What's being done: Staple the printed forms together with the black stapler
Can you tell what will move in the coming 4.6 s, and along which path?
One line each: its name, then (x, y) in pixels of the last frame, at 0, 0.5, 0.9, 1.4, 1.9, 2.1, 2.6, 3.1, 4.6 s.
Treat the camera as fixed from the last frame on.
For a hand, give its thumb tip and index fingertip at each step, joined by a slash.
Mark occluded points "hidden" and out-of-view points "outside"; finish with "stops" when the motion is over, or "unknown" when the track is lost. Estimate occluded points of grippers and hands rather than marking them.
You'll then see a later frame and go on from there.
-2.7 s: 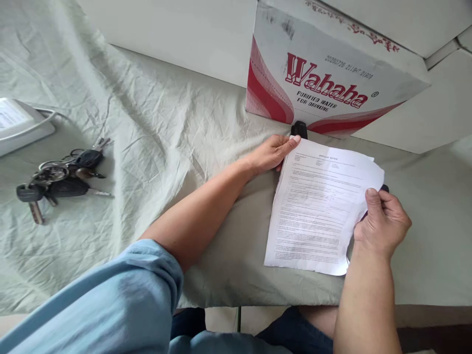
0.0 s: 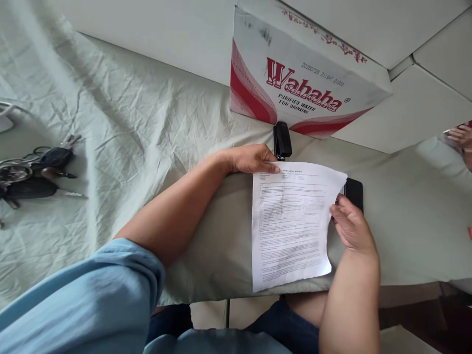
stack of printed forms: (293, 224) (299, 221) (296, 218) (298, 210) (298, 211) (298, 212) (301, 207) (302, 206) (301, 196)
left hand: (282, 179)/(271, 180) (272, 166)/(276, 166) (265, 162)/(273, 152) (271, 151)/(288, 138) (265, 153)/(286, 151) (264, 154)/(288, 150) (289, 131)/(273, 158) (295, 144)/(270, 158) (292, 144)/(274, 153)
right hand: (329, 203)/(321, 194) (322, 196)/(321, 202) (315, 195)/(319, 200) (321, 191)/(322, 196) (322, 191)/(322, 196) (322, 191)/(319, 192) (331, 194)/(329, 191) (329, 187)/(332, 183) (338, 188)/(340, 182)

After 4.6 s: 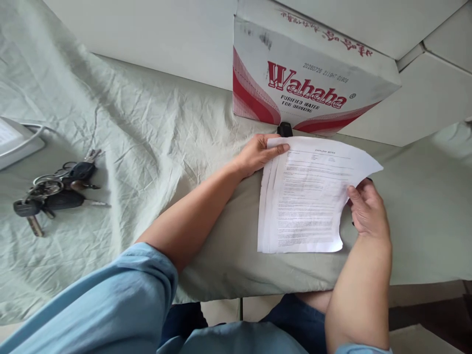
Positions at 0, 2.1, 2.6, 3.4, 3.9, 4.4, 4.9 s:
stack of printed forms: (308, 196) (354, 168) (309, 206) (307, 219) (305, 211) (306, 210) (315, 208)
black stapler: (285, 131) (285, 131) (285, 131) (285, 131) (287, 138) (285, 141) (285, 135)
left hand: (296, 145)/(279, 154) (287, 155)/(273, 159) (288, 175)/(267, 175) (276, 166)/(277, 165) (271, 154)/(277, 149) (269, 154)/(286, 152) (280, 126)/(278, 148)
right hand: (346, 185)/(348, 178) (363, 195)/(373, 176) (352, 199)/(351, 190) (330, 197)/(333, 207) (329, 191)/(331, 200) (330, 188)/(328, 193) (346, 193)/(342, 190)

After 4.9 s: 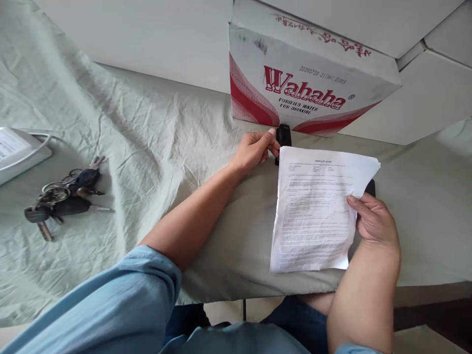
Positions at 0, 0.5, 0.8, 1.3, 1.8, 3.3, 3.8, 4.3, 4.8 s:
stack of printed forms: (316, 209) (309, 213) (313, 212) (306, 224) (325, 173) (354, 188) (322, 179) (304, 221) (311, 224)
left hand: (279, 129)/(277, 151) (300, 155)/(267, 157) (295, 158)/(272, 160) (298, 168)/(277, 175) (287, 132)/(274, 142) (278, 175)/(276, 172) (293, 159)/(270, 165) (287, 183)/(279, 181) (281, 173)/(280, 177)
right hand: (346, 195)/(343, 192) (333, 189)/(336, 184) (340, 190)/(344, 187) (329, 197)/(330, 193) (371, 207)/(368, 194) (358, 202)/(376, 192) (356, 199)/(360, 193) (335, 197)/(333, 204) (338, 195)/(340, 205)

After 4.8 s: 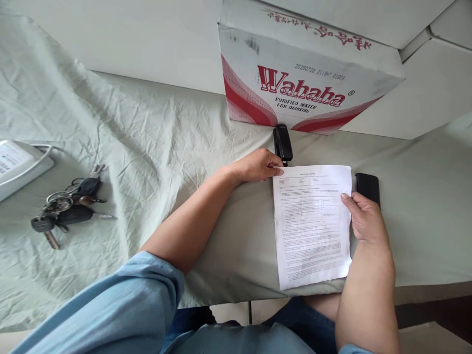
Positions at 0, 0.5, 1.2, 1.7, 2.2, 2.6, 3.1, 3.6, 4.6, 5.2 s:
stack of printed forms: (313, 224) (310, 221) (308, 213) (319, 214) (305, 204) (307, 207) (302, 205) (319, 156) (360, 148) (346, 162)
left hand: (281, 173)/(279, 178) (271, 164)/(273, 159) (270, 157)/(290, 156) (269, 141)/(279, 140) (286, 156)/(274, 157) (289, 148)/(270, 157) (301, 156)/(284, 159) (275, 115)/(272, 128) (281, 164)/(275, 154) (284, 163)/(269, 154)
right hand: (340, 194)/(342, 204) (330, 188)/(335, 196) (332, 183)/(335, 188) (346, 196)/(347, 191) (335, 189)/(340, 187) (336, 189)/(344, 188) (339, 188)/(343, 186) (338, 195)/(355, 181) (361, 226)/(405, 189) (352, 214)/(389, 192)

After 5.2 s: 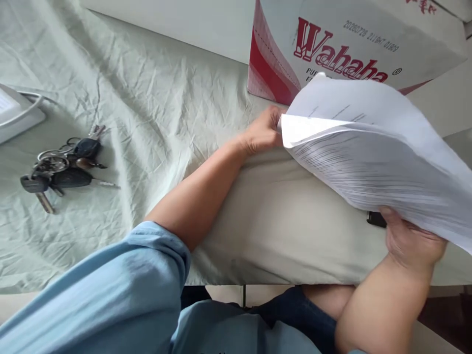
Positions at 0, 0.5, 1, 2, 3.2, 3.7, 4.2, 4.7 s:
stack of printed forms: (376, 152) (383, 180) (339, 182) (328, 211) (329, 209) (319, 218) (319, 221) (318, 213)
right hand: (371, 209)/(413, 190) (363, 202)/(392, 179) (376, 199)/(381, 191) (356, 195)/(350, 195) (368, 188)/(362, 189) (347, 192)/(346, 196) (343, 189)/(341, 192) (347, 185)/(344, 187)

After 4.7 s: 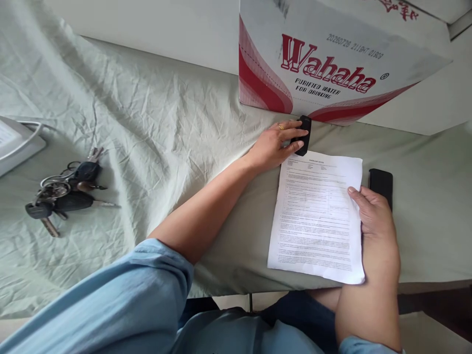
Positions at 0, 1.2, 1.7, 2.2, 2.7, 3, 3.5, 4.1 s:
stack of printed forms: (318, 215) (315, 204) (321, 207) (324, 203) (318, 202) stops
left hand: (297, 144)/(307, 133) (307, 149)/(291, 156) (313, 142)/(286, 151) (315, 125)/(294, 145) (305, 108)/(301, 143) (311, 115)/(299, 146) (310, 119)/(295, 148) (309, 112)/(294, 147)
right hand: (345, 187)/(342, 188) (350, 185)/(352, 184) (361, 185)/(363, 185) (365, 184)/(368, 184) (355, 181)/(357, 182) (353, 181)/(355, 182) (353, 180)/(356, 179) (362, 178)/(365, 183)

